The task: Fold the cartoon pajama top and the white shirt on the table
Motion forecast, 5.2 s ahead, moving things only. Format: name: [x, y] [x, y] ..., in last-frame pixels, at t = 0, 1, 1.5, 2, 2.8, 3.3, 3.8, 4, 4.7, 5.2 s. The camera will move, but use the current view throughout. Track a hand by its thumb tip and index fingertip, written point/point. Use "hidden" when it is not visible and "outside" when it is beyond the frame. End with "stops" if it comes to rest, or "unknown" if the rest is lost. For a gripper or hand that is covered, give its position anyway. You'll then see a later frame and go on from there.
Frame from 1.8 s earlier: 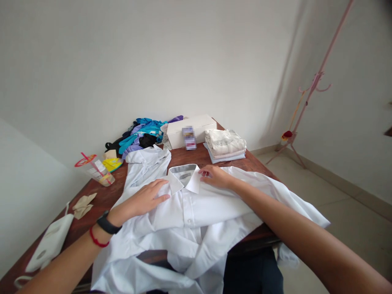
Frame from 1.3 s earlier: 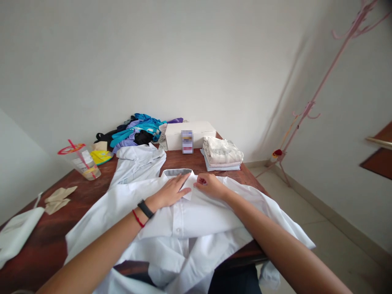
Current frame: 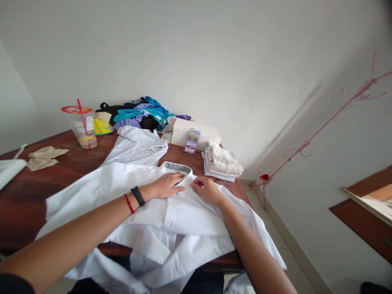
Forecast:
left hand: [185, 189]/[187, 184] [185, 188]/[187, 185] [185, 188]/[182, 186] [185, 187]/[179, 187] [184, 187]/[178, 187] [184, 186]/[177, 184] [184, 186]/[178, 182] [185, 185]/[179, 182] stops

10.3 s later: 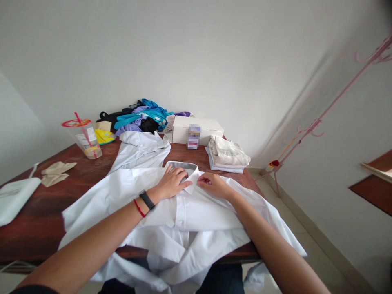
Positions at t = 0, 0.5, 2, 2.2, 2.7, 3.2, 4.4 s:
white long-sleeved collared shirt: [181, 220] [181, 220] [186, 218] [180, 224] [156, 244] [167, 229] [174, 226]
left hand: [191, 182]/[188, 179] [190, 180]/[185, 182] [190, 179]/[186, 182] [191, 179]/[186, 182] [180, 163]/[185, 167] [191, 182]/[190, 170] [189, 182]/[190, 167]
right hand: [200, 183]/[199, 186] [199, 196]/[196, 191] [369, 251]/[351, 244] [373, 241]/[335, 205] [221, 153]/[216, 140] [213, 234]/[207, 232] [212, 278]/[213, 266]

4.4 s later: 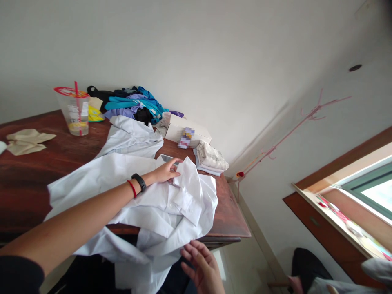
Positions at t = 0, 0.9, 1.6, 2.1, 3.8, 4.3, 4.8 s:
white long-sleeved collared shirt: [167, 209] [168, 210] [170, 213] [169, 213] [184, 216] [171, 218] [166, 221]
right hand: [195, 248]/[192, 243] [218, 237]/[213, 235] [229, 248]/[229, 260] [221, 225]/[222, 226] [226, 222]/[224, 221] [240, 235]/[234, 235] [221, 262]/[213, 258]

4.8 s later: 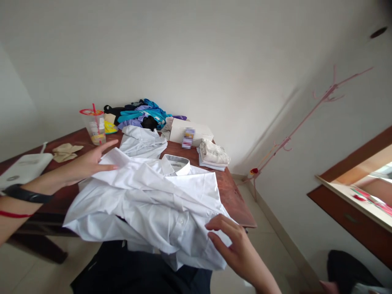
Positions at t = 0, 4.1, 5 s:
white long-sleeved collared shirt: [168, 209] [161, 198] [160, 205]
left hand: [119, 166]/[119, 145] [139, 157]/[134, 160] [125, 219]/[118, 236]

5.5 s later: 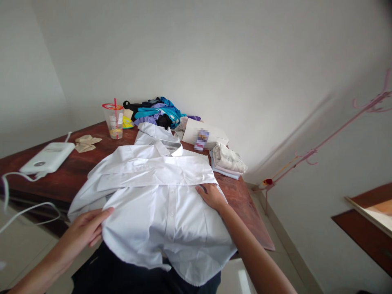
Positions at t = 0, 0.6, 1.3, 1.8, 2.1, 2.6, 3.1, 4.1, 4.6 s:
left hand: [117, 211]/[97, 233] [94, 203]/[92, 204] [107, 177]/[96, 172] [99, 163]/[89, 150] [89, 163]/[83, 157] [103, 194]/[102, 187] [138, 205]/[141, 199] [143, 206]/[146, 181] [136, 183]/[121, 164]
right hand: [197, 187]/[197, 188] [198, 187]/[197, 186] [198, 187]/[197, 187] [198, 186]/[200, 189] [198, 186]/[201, 186] [198, 186]/[200, 186] [199, 185]/[201, 185] [202, 182]/[203, 181] [205, 180]/[205, 175]

